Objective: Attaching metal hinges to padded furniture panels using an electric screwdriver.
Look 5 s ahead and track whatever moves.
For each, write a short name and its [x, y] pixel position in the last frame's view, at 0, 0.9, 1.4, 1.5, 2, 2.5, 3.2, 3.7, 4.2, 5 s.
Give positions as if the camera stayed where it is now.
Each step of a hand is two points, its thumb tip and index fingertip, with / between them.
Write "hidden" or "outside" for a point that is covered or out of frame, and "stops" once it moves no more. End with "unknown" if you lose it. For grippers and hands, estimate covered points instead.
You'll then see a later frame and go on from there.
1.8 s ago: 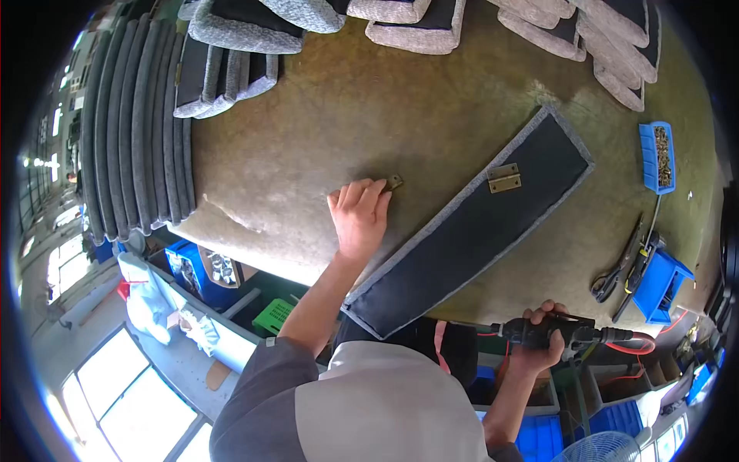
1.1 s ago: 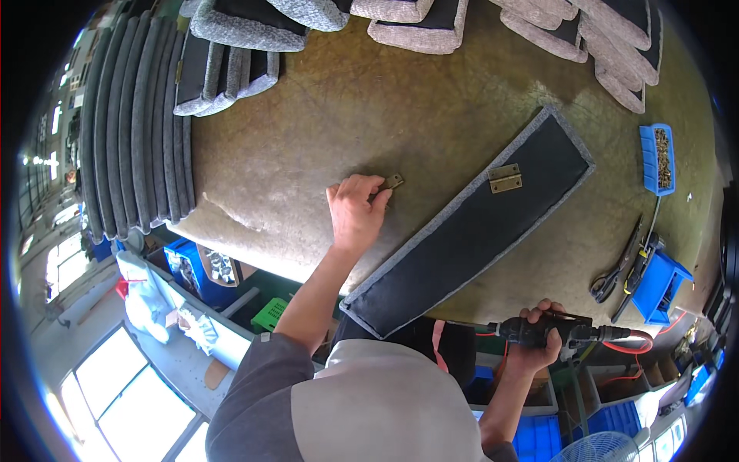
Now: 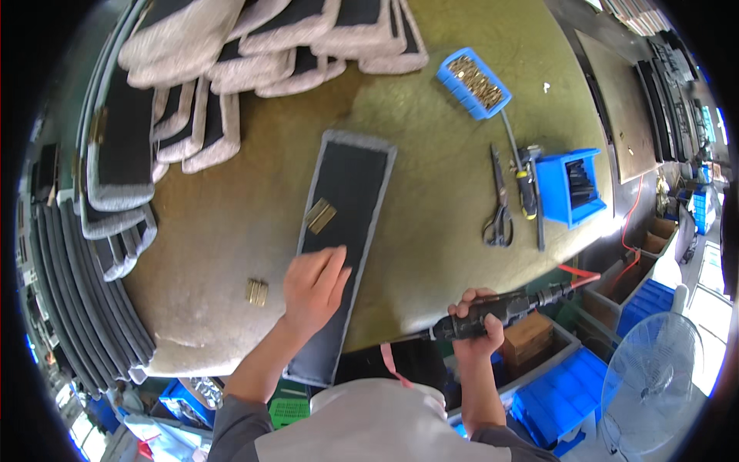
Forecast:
black electric screwdriver: [491, 314] [570, 276] [566, 263] [568, 257] [576, 249] [579, 272] [580, 303] [580, 311] [588, 301] [433, 379]
handful of brass screws: hidden hidden [472, 86] [470, 84] [471, 76] [459, 78] [456, 80] [451, 79] [442, 225] [296, 345]
left hand: [349, 272]/[347, 251] [460, 97]/[464, 85] [466, 95]/[468, 92] [465, 94]/[465, 93] [477, 68]/[477, 69] [468, 72]/[466, 76] [466, 67]/[467, 73] [461, 70]/[456, 77] [451, 210]/[452, 206] [296, 347]/[298, 341]
right hand: [492, 322]/[484, 293] [572, 281]/[563, 258] [573, 264]/[562, 242] [577, 257]/[566, 235] [586, 250]/[575, 229] [588, 274]/[581, 253] [589, 307]/[586, 285] [584, 313]/[580, 292] [592, 304]/[586, 283] [428, 388]/[432, 343]

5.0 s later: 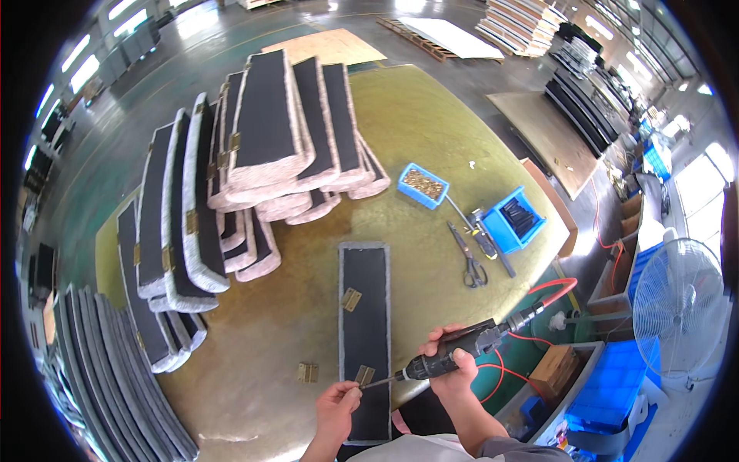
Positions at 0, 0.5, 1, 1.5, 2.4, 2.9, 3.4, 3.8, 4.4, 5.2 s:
black electric screwdriver: [460, 349] [453, 333] [454, 305] [474, 296] [401, 249] [382, 236] [369, 234] [358, 238] [336, 240] [329, 244]
brass hinge: [351, 299] [351, 299] [351, 299] [351, 299] [344, 278] [345, 276] [346, 276] [346, 276] [342, 274] [339, 273]
handful of brass screws: [356, 389] [363, 375] [366, 345] hidden hidden hidden hidden hidden hidden hidden
left hand: [356, 391]/[357, 386] [361, 377]/[367, 375] [361, 343]/[364, 346] [353, 314]/[347, 307] [345, 282]/[340, 276] [346, 282]/[343, 277] stops
right hand: [459, 353]/[449, 328] [460, 336]/[450, 310] [460, 310]/[456, 288] [491, 290]/[484, 274] [402, 263]/[414, 226] [377, 249]/[386, 213] [359, 244]/[372, 215] [349, 250]/[360, 221] [331, 262]/[323, 229] [324, 263]/[320, 232]

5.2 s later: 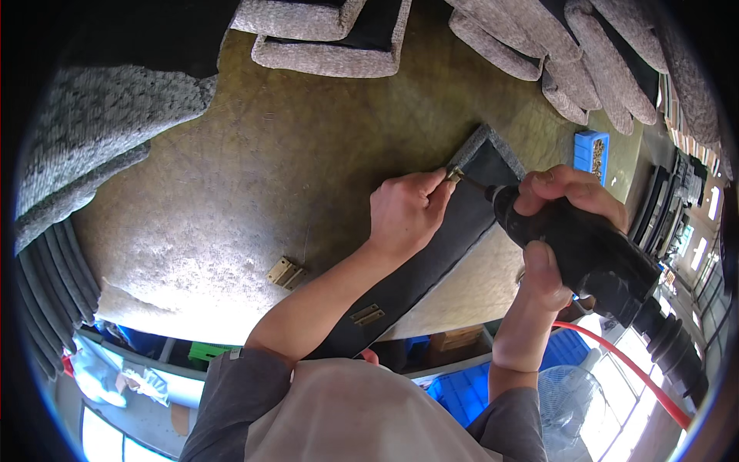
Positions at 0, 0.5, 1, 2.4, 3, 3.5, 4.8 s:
black electric screwdriver: [589, 256] [591, 260] [578, 339] [564, 325] [559, 325] [598, 313] [574, 283]
left hand: [450, 185]/[444, 184] [447, 183]/[440, 187] [430, 194]/[426, 177] [416, 255]/[421, 254] [425, 254]/[433, 257] [427, 203]/[429, 186] [433, 203]/[434, 189]
right hand: [529, 244]/[587, 191] [526, 238]/[584, 194] [566, 370]/[614, 327] [567, 341]/[589, 301] [571, 344]/[595, 302] [582, 330]/[618, 279] [492, 261]/[538, 212]

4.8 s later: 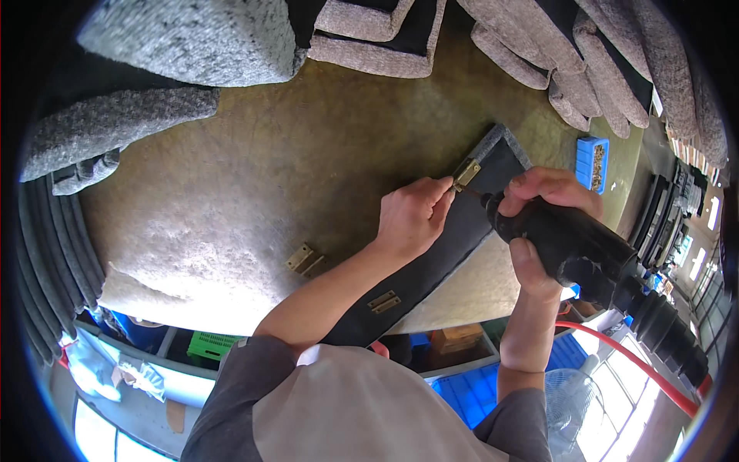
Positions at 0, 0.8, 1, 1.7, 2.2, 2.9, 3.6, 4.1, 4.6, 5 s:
black electric screwdriver: [583, 254] [589, 262] [583, 331] [572, 336] [528, 374] [483, 389] [487, 390] [468, 403] [460, 416] [464, 419]
gray-edged black padded panel: [436, 248] [436, 241] [438, 240] [461, 226] stops
brass hinge: [466, 174] [470, 173] [469, 170] [520, 131] stops
brass hinge: [383, 303] [383, 303] [383, 303] [444, 262] [447, 261] [447, 261] [409, 271] [372, 289] [377, 293] [378, 287]
left hand: [449, 196]/[451, 184] [433, 234]/[414, 222] [432, 227]/[412, 222] [431, 254]/[439, 245] [411, 310]/[419, 302] [387, 340]/[393, 344] [396, 275]/[398, 262] [363, 293]/[360, 283] [373, 295]/[373, 285] [373, 289]/[370, 283]
right hand: [511, 239]/[551, 192] [521, 242]/[569, 201] [546, 342]/[596, 313] [572, 347]/[590, 317] [527, 385]/[546, 355] [485, 400]/[505, 376] [490, 398]/[504, 373] [465, 416]/[491, 389] [450, 427]/[484, 402] [447, 431]/[492, 413]

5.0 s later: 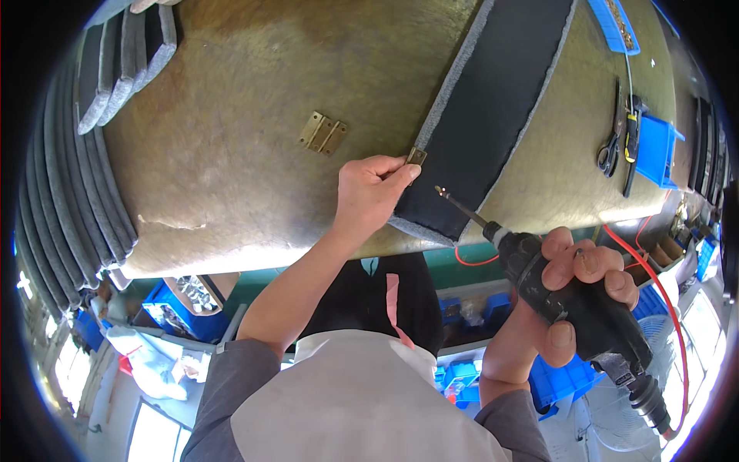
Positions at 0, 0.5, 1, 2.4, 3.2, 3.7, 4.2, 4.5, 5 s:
black electric screwdriver: [577, 310] [550, 252] [524, 231] [382, 207] [536, 296] [581, 278] [575, 273] [573, 271] [578, 316]
left hand: [412, 166]/[409, 164] [413, 170]/[410, 168] [419, 173]/[412, 174] [421, 166]/[419, 172] [412, 179]/[409, 172] [390, 218]/[401, 201] [402, 233]/[411, 228] [404, 239]/[413, 231] [401, 229]/[413, 219]
right hand: [549, 345]/[624, 282] [518, 272]/[591, 184] [477, 242]/[549, 159] [367, 218]/[354, 143] [526, 321]/[607, 237] [587, 298]/[618, 237] [586, 290]/[610, 233] [582, 296]/[606, 233] [576, 348]/[624, 281]

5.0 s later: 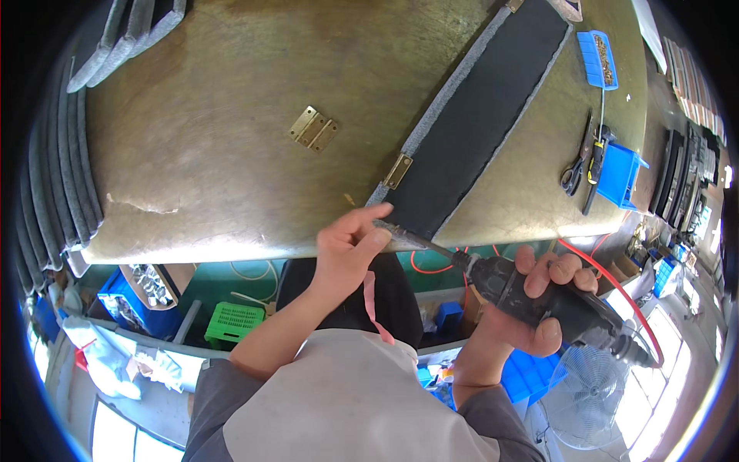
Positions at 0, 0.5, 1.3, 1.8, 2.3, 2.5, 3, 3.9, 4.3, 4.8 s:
black electric screwdriver: [548, 306] [525, 285] [472, 272] [421, 271] [427, 265] [434, 267] [518, 283] [575, 329] [565, 330] [510, 372]
gray-edged black padded panel: [479, 110] [479, 110] [479, 110] [479, 110] [479, 110] [479, 110] [490, 101] [551, 183] hidden hidden
brass hinge: [514, 5] [514, 5] [514, 5] [514, 5] [514, 5] [514, 5] [520, 1] [667, 70] hidden hidden
brass hinge: [398, 171] [398, 171] [398, 171] [398, 171] [398, 171] [398, 171] [404, 175] [389, 266] [71, 373] hidden
left hand: [382, 227]/[392, 219] [385, 189]/[380, 189] [394, 213]/[361, 218] [394, 212]/[365, 218] [393, 212]/[366, 218] [394, 212]/[365, 218] [395, 218]/[364, 217] [372, 313]/[371, 276] [165, 427]/[146, 370] unknown
right hand: [549, 333]/[587, 277] [494, 291]/[550, 233] [423, 262]/[468, 210] [377, 255]/[401, 204] [385, 248]/[408, 195] [387, 245]/[411, 194] [484, 269]/[525, 236] [588, 334]/[594, 308] [583, 335]/[589, 308] [538, 385]/[557, 345]

